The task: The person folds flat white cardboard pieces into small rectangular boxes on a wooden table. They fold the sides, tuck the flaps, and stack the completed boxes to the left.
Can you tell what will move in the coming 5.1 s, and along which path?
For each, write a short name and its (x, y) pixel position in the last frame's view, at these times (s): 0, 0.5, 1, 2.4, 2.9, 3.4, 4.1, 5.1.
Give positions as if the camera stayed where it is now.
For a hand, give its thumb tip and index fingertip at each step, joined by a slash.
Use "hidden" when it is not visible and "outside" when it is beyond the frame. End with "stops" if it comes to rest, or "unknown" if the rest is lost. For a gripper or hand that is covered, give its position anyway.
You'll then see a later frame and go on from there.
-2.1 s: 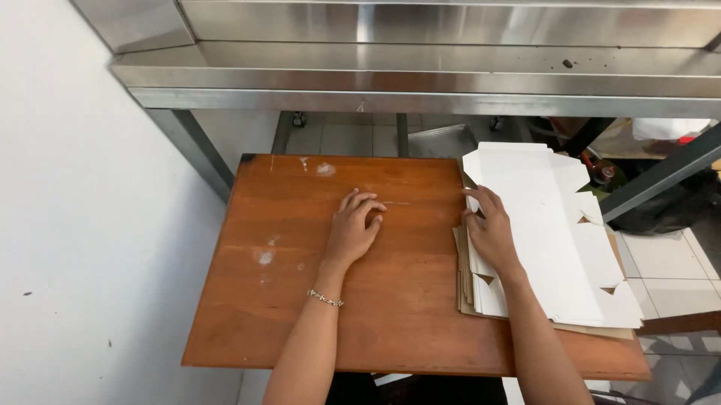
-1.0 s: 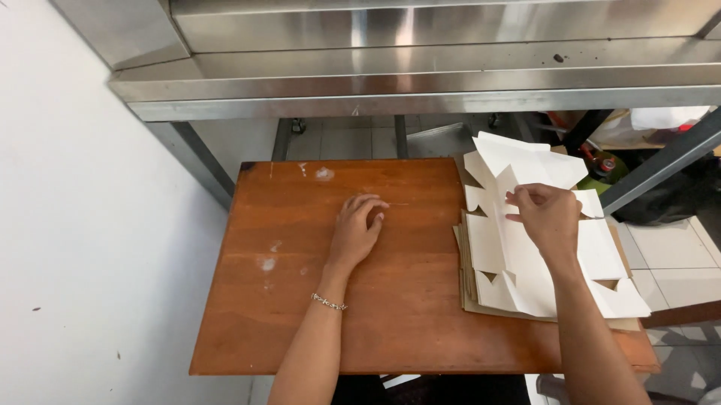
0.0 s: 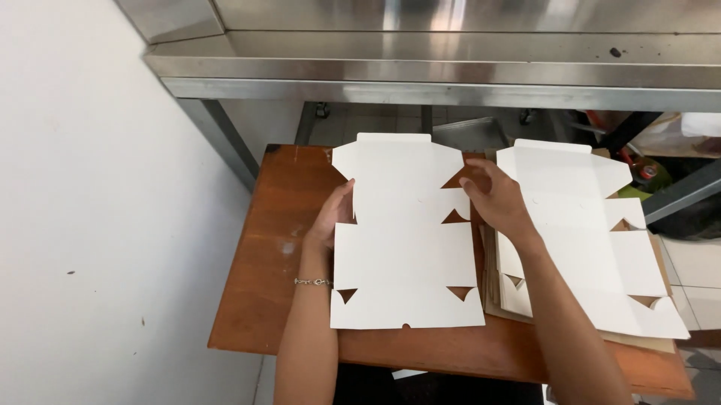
white cardboard box blank: (403, 233) (420, 224) (421, 223) (393, 216) (394, 212) (397, 205) (393, 206) (397, 196)
left hand: (353, 174)/(376, 179) (363, 169)/(368, 173) (447, 223)/(445, 220) (434, 234)/(436, 217) (418, 225)/(427, 212) (430, 225)/(433, 211) stops
right hand: (464, 184)/(468, 162) (471, 196)/(469, 180) (474, 198)/(472, 185) (461, 192)/(453, 193) (466, 195)/(455, 191) (466, 195)/(451, 181) (463, 192)/(466, 162) (452, 200)/(440, 186)

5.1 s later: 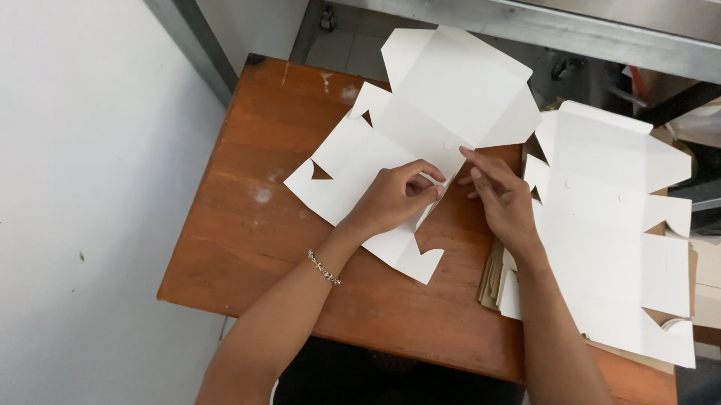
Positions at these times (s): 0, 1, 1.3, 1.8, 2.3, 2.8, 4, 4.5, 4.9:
white cardboard box blank: (406, 155) (411, 147) (434, 133) (434, 132) (435, 130) (439, 123) (450, 129) (449, 129) (443, 128)
left hand: (438, 193)/(442, 185) (426, 194)/(436, 189) (411, 182)/(422, 178) (415, 193)/(432, 184) (416, 191)/(435, 184) (420, 182)/(433, 177) (416, 184)/(425, 178) (420, 188)/(428, 181) (418, 190)/(429, 183)
right hand: (475, 171)/(462, 150) (469, 177)/(458, 152) (461, 178)/(454, 167) (458, 179)/(454, 175) (455, 177)/(447, 169) (456, 177)/(444, 172) (476, 169)/(471, 163) (473, 168)/(469, 164) (458, 173)/(451, 168)

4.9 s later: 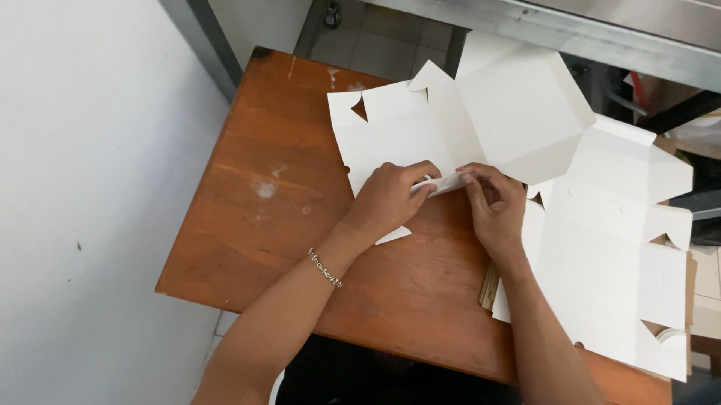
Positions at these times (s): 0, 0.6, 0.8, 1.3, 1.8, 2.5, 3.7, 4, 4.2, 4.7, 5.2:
white cardboard box blank: (453, 128) (454, 125) (471, 128) (467, 130) (459, 134) (461, 133) (446, 137) (416, 162) (417, 190) (430, 179) (419, 160)
left hand: (426, 190)/(437, 183) (424, 170)/(437, 155) (369, 164)/(414, 161) (333, 176)/(381, 179) (381, 213)/(398, 186) (397, 183)/(399, 180) (457, 232)/(437, 207) (348, 110)/(350, 103) (328, 121)/(329, 163) (375, 210)/(371, 104) (363, 139)/(349, 160)
right hand: (465, 174)/(459, 169) (463, 177)/(464, 171) (475, 177)/(477, 175) (461, 186)/(464, 180) (455, 190)/(459, 180) (447, 187)/(458, 181) (462, 188)/(449, 181) (459, 207)/(444, 196) (474, 193)/(454, 183) (502, 174)/(523, 126) (416, 221)/(423, 190)

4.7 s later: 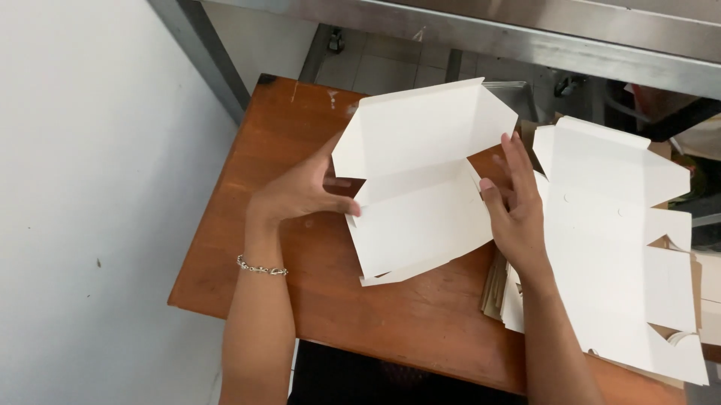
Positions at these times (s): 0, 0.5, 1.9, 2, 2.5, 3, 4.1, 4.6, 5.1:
white cardboard box blank: (419, 189) (410, 172) (413, 144) (413, 143) (439, 143) (442, 136) (438, 136) (441, 130) (438, 130)
left hand: (366, 220)/(361, 122) (357, 155)/(344, 174) (355, 204)/(364, 223) (356, 206)/(372, 207) (399, 189)/(406, 173) (409, 188)/(408, 185) (400, 187)/(420, 174) (372, 190)/(406, 186) (406, 177)/(405, 175)
right hand: (488, 182)/(504, 137) (407, 229)/(412, 199) (431, 220)/(418, 218) (430, 217)/(416, 221) (447, 211)/(426, 221) (455, 207)/(440, 209) (444, 199)/(433, 186) (461, 202)/(450, 190) (459, 202)/(435, 186)

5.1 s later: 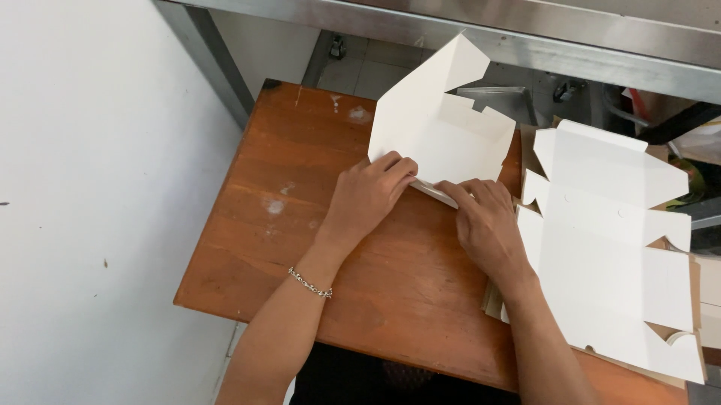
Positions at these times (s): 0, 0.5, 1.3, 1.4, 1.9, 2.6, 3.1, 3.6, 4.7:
white cardboard box blank: (442, 133) (446, 133) (451, 134) (453, 134) (440, 135) (432, 142) (437, 146) (437, 156) (455, 155)
left hand: (411, 179)/(409, 177) (415, 180)/(415, 178) (417, 182)/(430, 179) (417, 187)/(435, 180) (402, 174)/(414, 162) (388, 155)/(365, 131) (389, 157)/(375, 123) (393, 161)/(386, 132) (421, 174)/(422, 152)
right hand: (463, 203)/(439, 188) (467, 208)/(442, 195) (464, 205)/(442, 194) (458, 204)/(439, 193) (432, 212)/(426, 197) (481, 184)/(483, 165) (476, 182)/(482, 173) (489, 177)/(496, 179) (484, 186)/(529, 147)

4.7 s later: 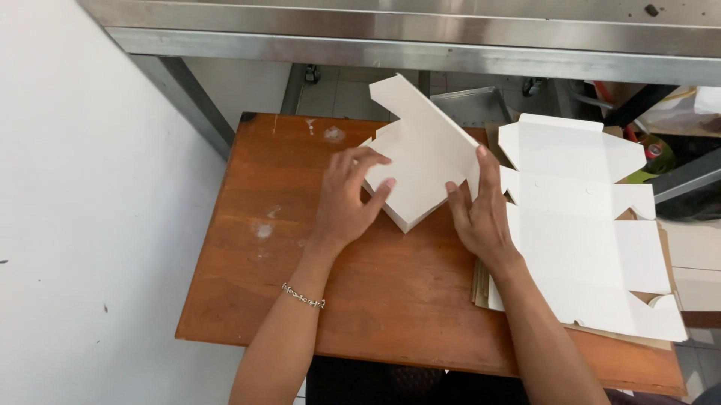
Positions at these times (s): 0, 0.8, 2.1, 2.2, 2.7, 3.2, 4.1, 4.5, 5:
white cardboard box blank: (419, 160) (410, 161) (408, 157) (408, 159) (403, 166) (415, 174) (400, 163) (412, 171) (417, 170)
left hand: (391, 181)/(389, 161) (383, 206)/(385, 203) (375, 200)/(373, 170) (364, 195)/(358, 163) (359, 165)/(354, 139) (337, 163)/(340, 136) (396, 211)/(335, 118) (427, 225)/(384, 179) (426, 221)/(398, 178)
right hand: (451, 185)/(483, 144) (413, 213)/(422, 160) (423, 200)/(406, 180) (425, 199)/(407, 182) (443, 199)/(418, 194) (430, 208)/(416, 179) (416, 203)/(422, 162) (415, 217)/(409, 183) (421, 206)/(432, 171)

